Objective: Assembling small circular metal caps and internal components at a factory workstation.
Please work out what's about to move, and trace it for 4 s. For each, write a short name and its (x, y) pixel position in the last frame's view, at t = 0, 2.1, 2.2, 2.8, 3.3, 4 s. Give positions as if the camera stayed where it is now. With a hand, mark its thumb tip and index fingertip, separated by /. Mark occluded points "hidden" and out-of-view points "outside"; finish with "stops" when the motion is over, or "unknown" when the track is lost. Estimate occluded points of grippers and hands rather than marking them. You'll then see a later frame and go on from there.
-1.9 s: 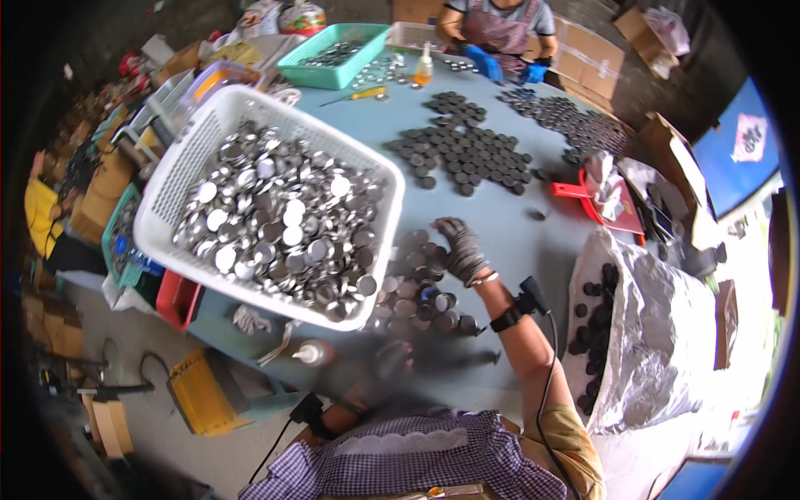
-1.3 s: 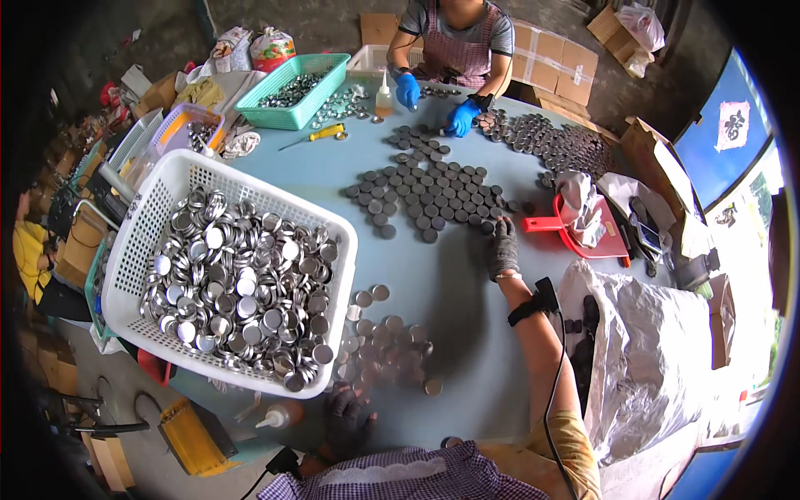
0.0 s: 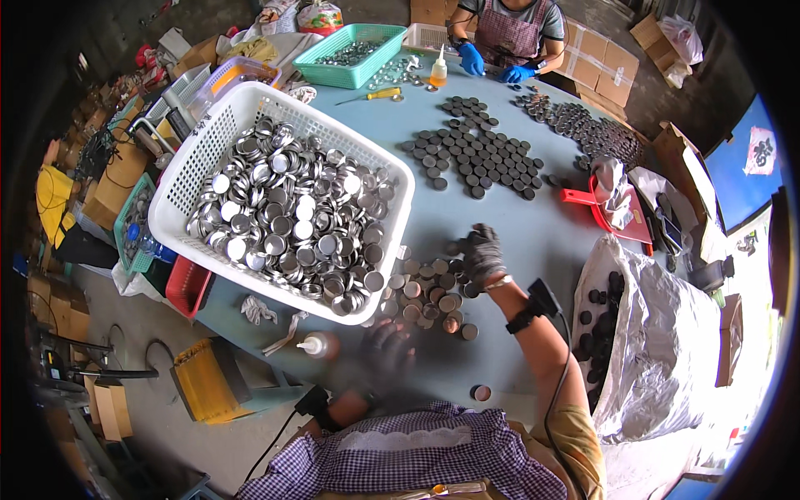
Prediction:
round metal cap: hidden (471, 291) (471, 291) (466, 287) (502, 290) (505, 291)
right hand: (462, 265)/(463, 249) (491, 298)/(480, 277) (493, 297)/(483, 277) (461, 283)/(463, 269) (512, 292)/(513, 276) (472, 334)/(476, 316)

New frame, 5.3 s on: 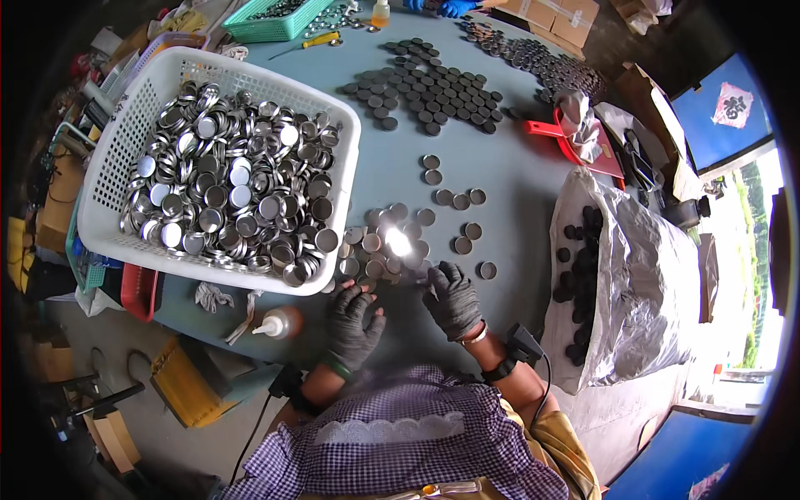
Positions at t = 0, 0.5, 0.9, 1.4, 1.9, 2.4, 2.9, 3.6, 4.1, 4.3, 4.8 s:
round metal cap: (430, 161) (430, 161) (430, 161) (430, 161) (430, 161) (430, 161) (433, 164) (415, 169) (389, 176) stops
round metal cap: (432, 176) (432, 176) (432, 176) (432, 176) (432, 176) (432, 176) (436, 177) (425, 173) (402, 165) stops
right hand: (425, 289)/(429, 268) (448, 276)/(453, 262) (428, 282)/(434, 273) (423, 256)/(430, 243) (430, 246)/(431, 231) (434, 233)/(431, 218) (437, 183)/(437, 170) (404, 230)/(393, 210) (431, 240)/(429, 225) (425, 243)/(425, 225) (428, 229)/(433, 215)

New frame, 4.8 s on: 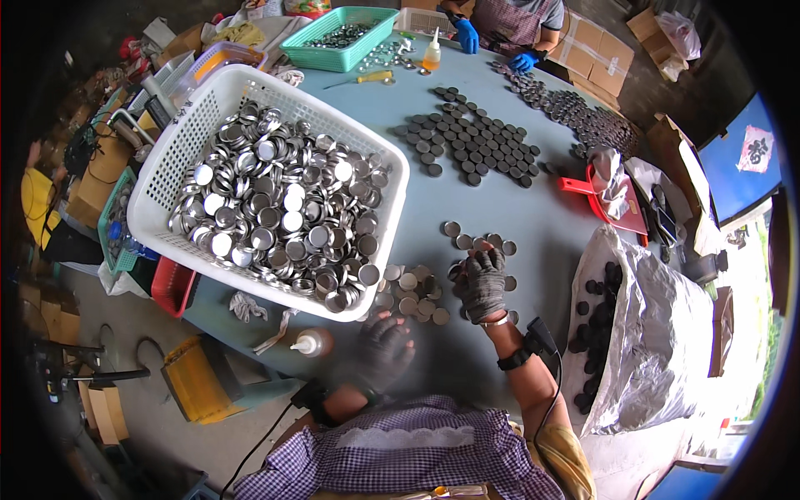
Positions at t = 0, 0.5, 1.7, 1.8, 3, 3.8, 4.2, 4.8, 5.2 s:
right hand: (459, 273)/(464, 260) (442, 273)/(446, 264) (449, 292)/(447, 271) (451, 290)/(452, 268) (428, 263)/(426, 241) (451, 291)/(448, 271) (458, 317)/(447, 297) (440, 295)/(434, 272) (413, 276)/(408, 259)

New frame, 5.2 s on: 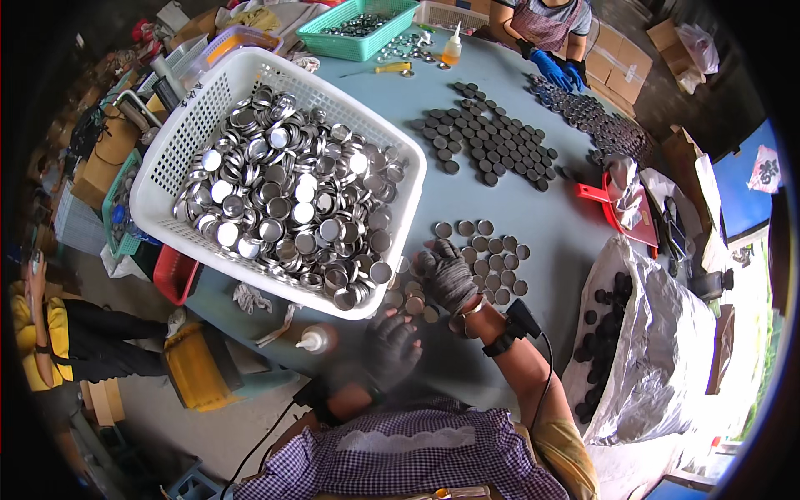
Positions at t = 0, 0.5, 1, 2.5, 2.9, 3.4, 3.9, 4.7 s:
left hand: (416, 343)/(412, 328) (416, 344)/(412, 329) (415, 342)/(411, 329) (410, 339)/(408, 322) (412, 340)/(409, 327) (417, 317)/(417, 300) (460, 276)/(455, 250) (465, 291)/(465, 267)
right hand: (425, 275)/(420, 257) (437, 285)/(437, 272) (432, 318)/(436, 308) (417, 326)/(423, 306) (429, 311)/(436, 288) (447, 269)/(443, 249) (487, 248)/(492, 222) (499, 278)/(511, 248)

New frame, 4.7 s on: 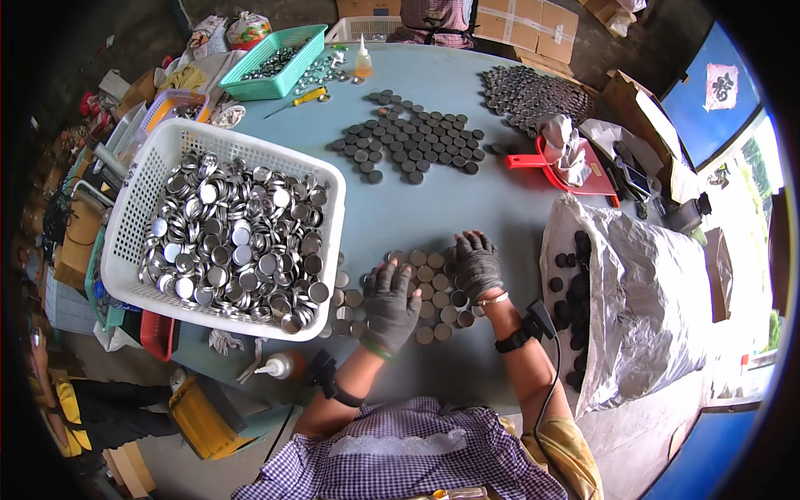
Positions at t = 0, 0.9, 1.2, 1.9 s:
left hand: (413, 292)/(406, 269) (379, 304)/(366, 279) (369, 322)/(362, 301) (381, 319)/(380, 299)
right hand: (451, 271)/(455, 239) (481, 312)/(485, 293) (484, 330)/(484, 319) (477, 331)/(477, 319)

